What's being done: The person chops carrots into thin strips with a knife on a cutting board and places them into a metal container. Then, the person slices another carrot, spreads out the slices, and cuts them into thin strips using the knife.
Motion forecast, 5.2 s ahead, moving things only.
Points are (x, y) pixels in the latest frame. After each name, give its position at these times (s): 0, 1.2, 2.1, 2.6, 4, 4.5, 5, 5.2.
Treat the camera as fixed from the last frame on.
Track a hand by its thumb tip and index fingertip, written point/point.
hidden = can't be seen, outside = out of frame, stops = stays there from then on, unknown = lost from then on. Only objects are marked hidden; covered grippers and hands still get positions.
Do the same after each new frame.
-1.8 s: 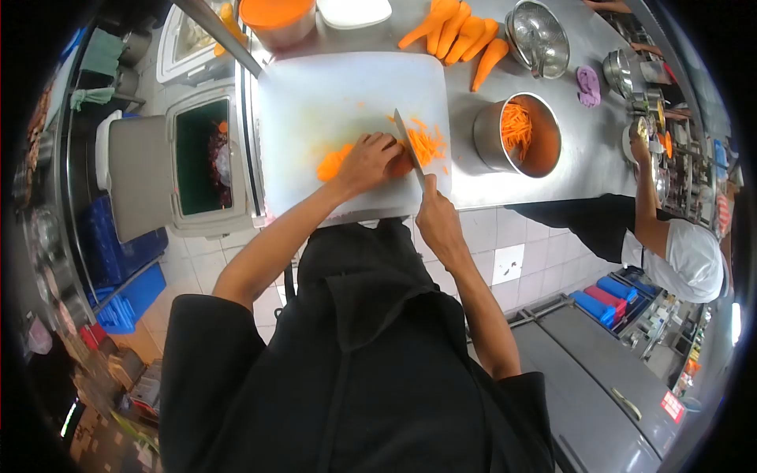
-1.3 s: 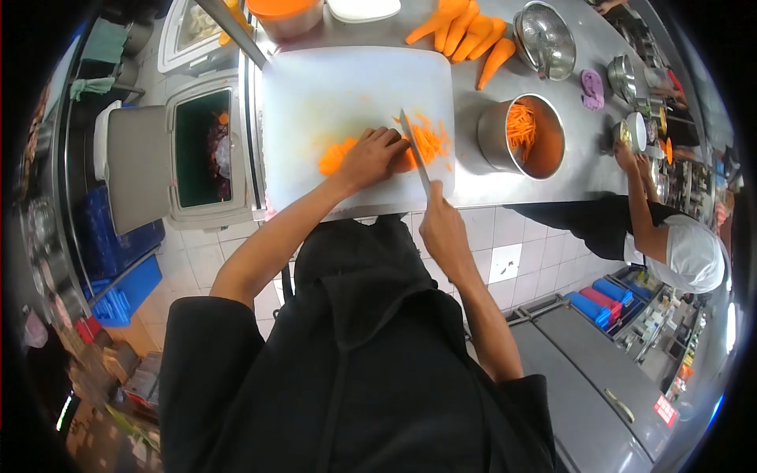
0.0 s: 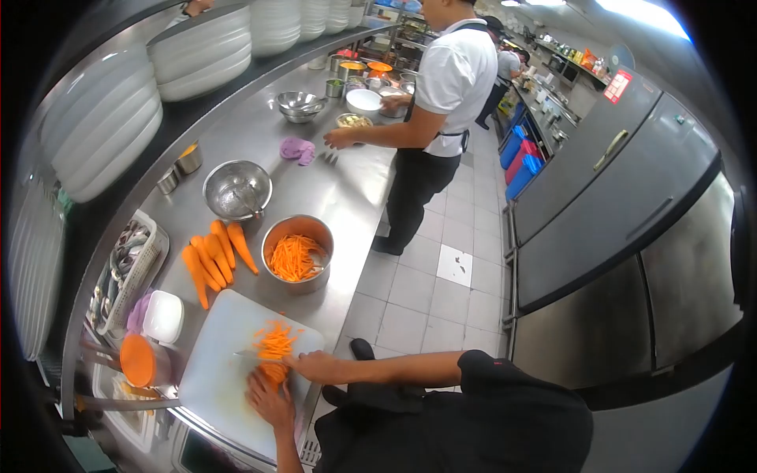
left hand: (283, 378)/(254, 368) (267, 366)/(263, 361) (271, 368)/(260, 355) stops
right hand: (301, 366)/(289, 357) (300, 359)/(292, 351) (317, 368)/(302, 362) (310, 364)/(296, 357) (306, 367)/(291, 359) (313, 369)/(299, 361) (306, 368)/(292, 360) (315, 372)/(299, 365)

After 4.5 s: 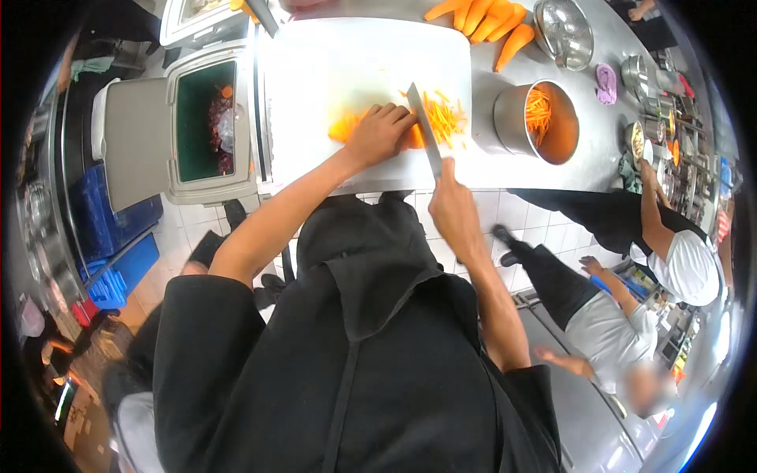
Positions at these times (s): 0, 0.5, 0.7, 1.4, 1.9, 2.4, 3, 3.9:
steel cleaver: (426, 131) (419, 121) (423, 136) (414, 119) (418, 132) (409, 113) (407, 120) (403, 123)
left hand: (403, 131)/(412, 118) (406, 129)/(411, 116) (405, 129)/(412, 116) (390, 130)/(405, 114) (392, 131)/(403, 117) (392, 131)/(404, 115) (389, 128)/(400, 114) (383, 134)/(397, 117)
right hand: (440, 186)/(444, 167) (434, 174)/(437, 154) (435, 187)/(437, 166) (430, 172)/(432, 151) (434, 191)/(436, 165) (425, 165)/(427, 144) (425, 173)/(428, 150) (421, 179)/(421, 160)

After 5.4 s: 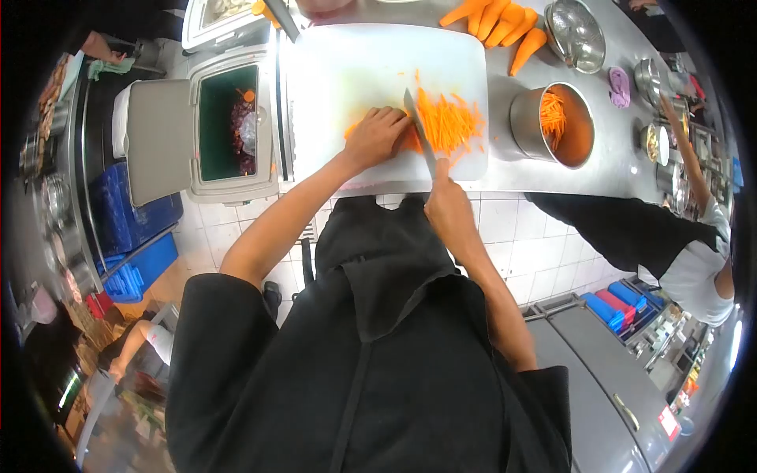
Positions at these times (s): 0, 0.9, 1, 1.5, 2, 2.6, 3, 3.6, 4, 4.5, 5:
steel cleaver: (421, 134) (418, 127) (415, 127) (411, 119) (409, 127) (411, 136) (403, 120) (403, 125) (405, 137) (397, 120) (400, 132)
left hand: (399, 130)/(410, 116) (401, 128)/(406, 118) (400, 128)/(404, 119) (391, 128)/(394, 125) (386, 133)/(400, 121) (389, 136)/(401, 118) (385, 132)/(397, 114) (382, 132)/(390, 119) (383, 137)/(394, 125) (382, 135)/(394, 118) (378, 135)/(388, 119)
right hand: (437, 184)/(439, 160) (437, 182)/(439, 161) (429, 176)/(431, 156) (424, 171)/(426, 153) (424, 176)/(426, 154) (425, 184)/(428, 160) (419, 171)/(421, 147) (417, 173)/(421, 155) (424, 196)/(424, 173) (412, 173)/(414, 151) (415, 189)/(420, 162)

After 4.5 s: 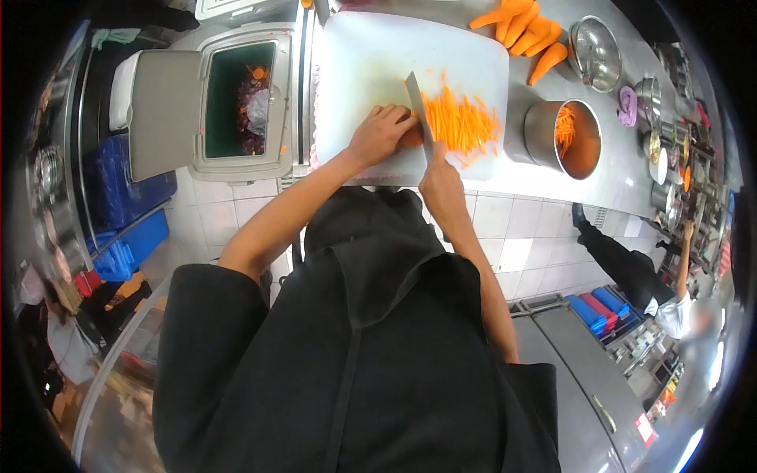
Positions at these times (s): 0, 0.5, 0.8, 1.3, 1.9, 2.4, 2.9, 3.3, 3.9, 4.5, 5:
steel cleaver: (422, 116) (424, 128) (423, 127) (417, 123) (417, 132) (413, 122) (416, 134) (410, 118) (410, 122) (404, 130) (402, 125)
left hand: (404, 129)/(419, 114) (400, 128)/(413, 113) (400, 127)/(412, 112) (402, 126)/(410, 116) (396, 128)/(408, 119) (391, 127)/(405, 116) (391, 127)/(404, 117) (389, 128)/(405, 115) (382, 130)/(403, 113) (379, 132)/(396, 118) (383, 123)/(389, 117)
right hand: (431, 169)/(436, 148) (433, 185)/(440, 160) (430, 179)/(436, 154) (427, 174)/(434, 149) (428, 190)/(433, 162) (425, 175)/(429, 153) (426, 189)/(431, 165) (421, 173)/(428, 148) (420, 178)/(426, 148) (411, 175)/(415, 155) (412, 174)/(417, 154)

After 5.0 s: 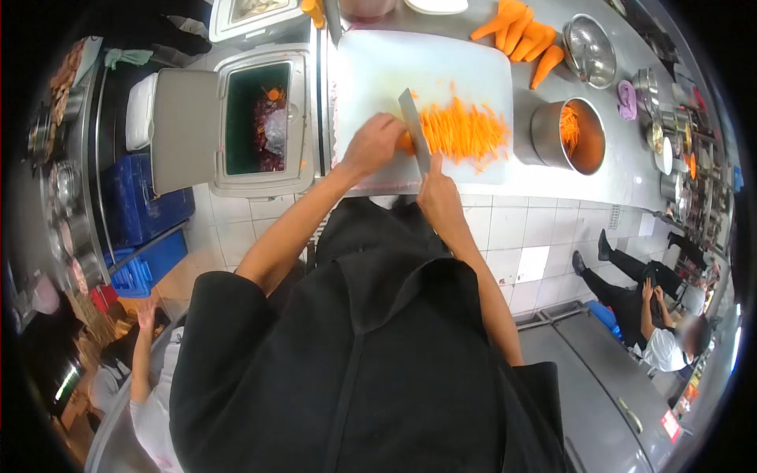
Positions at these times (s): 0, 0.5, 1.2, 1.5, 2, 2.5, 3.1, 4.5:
steel cleaver: (418, 134) (411, 127) (408, 134) (406, 129) (400, 131) (397, 134) (391, 129) (391, 140)
left hand: (399, 133)/(405, 127) (396, 136)/(405, 124) (387, 138)/(398, 128) (388, 139)/(397, 127) (381, 142)/(392, 129) (377, 141)/(387, 131) (371, 143)/(382, 131) (365, 134)/(371, 131)
right hand: (429, 180)/(433, 161) (423, 178)/(427, 153) (422, 183)/(427, 161) (419, 181)/(422, 159) (417, 182)/(419, 154) (410, 184)/(414, 160) (406, 181)/(409, 160) (403, 181)/(410, 169)

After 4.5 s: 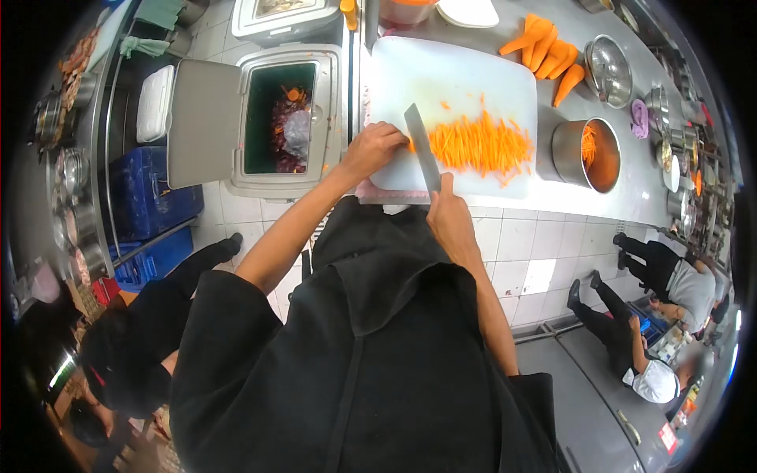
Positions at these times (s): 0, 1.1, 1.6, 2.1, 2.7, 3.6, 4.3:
steel cleaver: (425, 150) (416, 145) (464, 145) (496, 160) (528, 163) (514, 161) (554, 184)
pile of thin carrot strips: (480, 145) (480, 145) (480, 145) (480, 145) (474, 145) (492, 140) (550, 138)
left hand: (397, 142)/(405, 139) (399, 142)/(403, 135) (410, 94)/(462, 121) (436, 101)/(485, 131) (478, 117)/(484, 127) (524, 150)/(512, 123) (574, 155)/(584, 141)
right hand: (435, 191)/(442, 180) (428, 184)/(435, 172) (468, 173)/(473, 160) (500, 188)/(504, 171) (528, 185)/(529, 181) (510, 183)/(519, 182) (550, 186)/(551, 178)

